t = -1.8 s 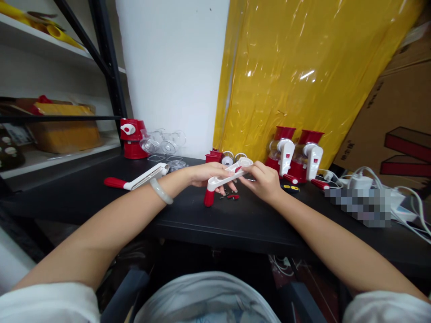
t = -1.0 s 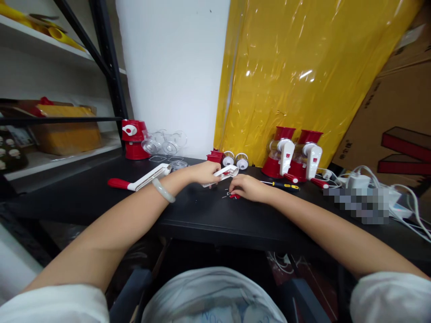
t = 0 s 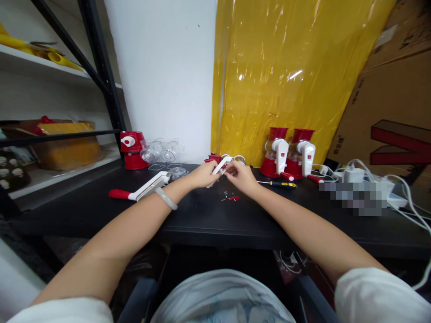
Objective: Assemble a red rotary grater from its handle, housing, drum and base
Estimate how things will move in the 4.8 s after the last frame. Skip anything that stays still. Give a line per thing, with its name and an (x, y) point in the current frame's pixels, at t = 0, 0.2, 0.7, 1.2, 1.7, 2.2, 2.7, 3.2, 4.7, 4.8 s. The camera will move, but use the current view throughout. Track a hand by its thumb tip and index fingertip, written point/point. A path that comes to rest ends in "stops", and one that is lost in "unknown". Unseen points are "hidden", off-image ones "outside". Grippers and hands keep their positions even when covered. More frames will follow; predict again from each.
left hand: (222, 175)/(219, 174) (224, 175)/(221, 173) (224, 176)/(222, 174) (225, 176)/(222, 174) (226, 177)/(222, 175) (227, 178)/(223, 175) stops
right hand: (226, 175)/(227, 173) (227, 174)/(228, 172) (227, 174)/(228, 170) (226, 175)/(227, 170) (226, 175)/(227, 169) (227, 174)/(230, 167) (226, 170)/(235, 158) (227, 173)/(237, 151) (228, 172)/(230, 160) (228, 172)/(229, 162)

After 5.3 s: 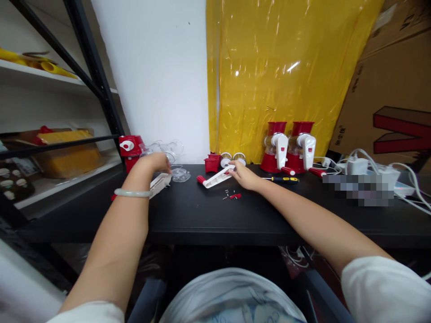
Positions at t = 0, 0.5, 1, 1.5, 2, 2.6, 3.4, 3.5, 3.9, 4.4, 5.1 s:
white crank handle with red grip: (218, 179) (217, 179) (217, 179) (217, 180) (217, 181) (220, 180) (214, 183) (214, 183) (222, 180) (213, 161) (219, 163)
flat white handle cover plate: (159, 186) (157, 187) (162, 186) (167, 187) (182, 187) (216, 180) (224, 178) (225, 177) (223, 177) (233, 170) (228, 173)
left hand: (172, 175)/(170, 172) (166, 182)/(167, 177) (170, 184)/(172, 181) (177, 183)/(179, 181) (190, 177)/(193, 168) (219, 168)/(215, 160) (223, 171)/(221, 164) (221, 177)/(221, 171) (220, 184)/(218, 186) (216, 166)/(213, 160) (224, 166)/(225, 158)
right hand: (230, 171)/(228, 165) (229, 174)/(227, 167) (229, 175)/(227, 167) (229, 176)/(227, 167) (229, 179)/(227, 169) (229, 178)/(226, 168) (229, 168)/(229, 168) (230, 167)/(230, 167) (230, 167)/(231, 169) (236, 157)/(233, 156) (230, 160)/(227, 160)

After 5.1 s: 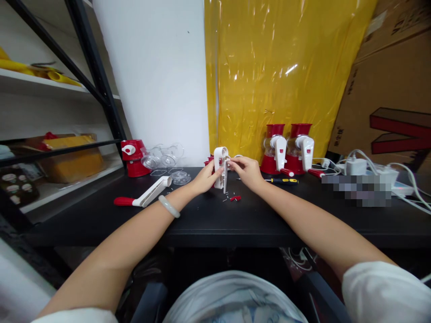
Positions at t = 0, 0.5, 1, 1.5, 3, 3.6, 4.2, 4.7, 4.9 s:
left hand: (224, 169)/(224, 161) (228, 176)/(224, 158) (228, 178)/(223, 158) stops
right hand: (229, 163)/(227, 162) (227, 166)/(227, 163) (225, 168)/(230, 159) (227, 167)/(231, 158) (228, 168)/(231, 159) (226, 169)/(229, 160) stops

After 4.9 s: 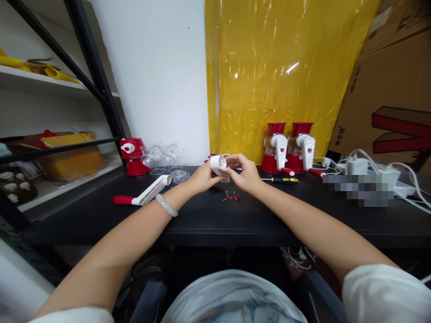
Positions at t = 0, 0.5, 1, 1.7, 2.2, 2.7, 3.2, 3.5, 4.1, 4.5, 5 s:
white crank handle with red grip: (218, 167) (208, 156) (219, 163) (219, 163) (220, 163) (219, 162) (218, 164) (221, 166) (221, 165) (219, 162) (215, 161)
flat white handle cover plate: (224, 171) (209, 160) (221, 166) (221, 166) (222, 166) (221, 164) (221, 167) (223, 169) (224, 168) (221, 165) (217, 164)
left hand: (227, 179)/(227, 165) (213, 156)/(210, 149) (223, 172)/(222, 161) (224, 171)/(221, 160) (226, 170)/(221, 158) (224, 166)/(219, 157) (220, 163)/(218, 158) (223, 166)/(220, 157) (222, 165)/(219, 157) (222, 162)/(218, 153) (217, 158)/(213, 152)
right hand: (223, 170)/(225, 162) (228, 163)/(226, 161) (221, 177)/(224, 175) (221, 178)/(225, 175) (222, 177)/(226, 175) (223, 173)/(226, 174) (222, 169)/(227, 174) (221, 170)/(225, 173) (221, 171)/(225, 174) (220, 172)/(222, 172) (223, 180)/(222, 174)

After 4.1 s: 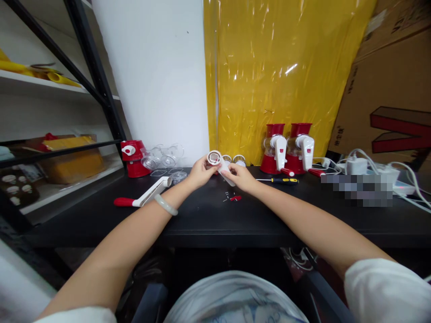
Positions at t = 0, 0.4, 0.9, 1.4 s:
left hand: (222, 166)/(219, 158) (221, 163)/(218, 155) (217, 159)/(213, 153) (225, 168)/(224, 163)
right hand: (221, 172)/(225, 175) (220, 173)/(222, 173) (223, 182)/(222, 175) (222, 181)/(223, 176)

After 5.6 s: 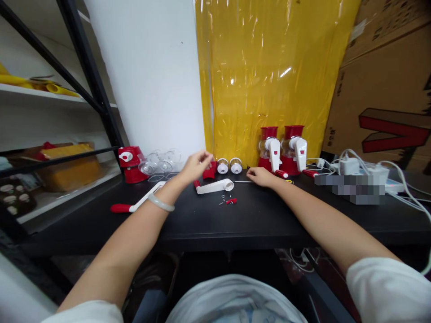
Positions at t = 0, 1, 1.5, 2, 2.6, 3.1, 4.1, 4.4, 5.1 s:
black and yellow screwdriver: (269, 182) (269, 182) (269, 182) (269, 182) (269, 182) (263, 183) (258, 181) (257, 182) (254, 176)
right hand: (248, 177)/(246, 178) (247, 178)/(246, 179) (247, 178)/(246, 179) (247, 178)/(246, 178) (249, 177)/(248, 178) (258, 183)/(256, 176) (269, 182)/(265, 180) (266, 185)/(263, 182) (258, 179)/(257, 176)

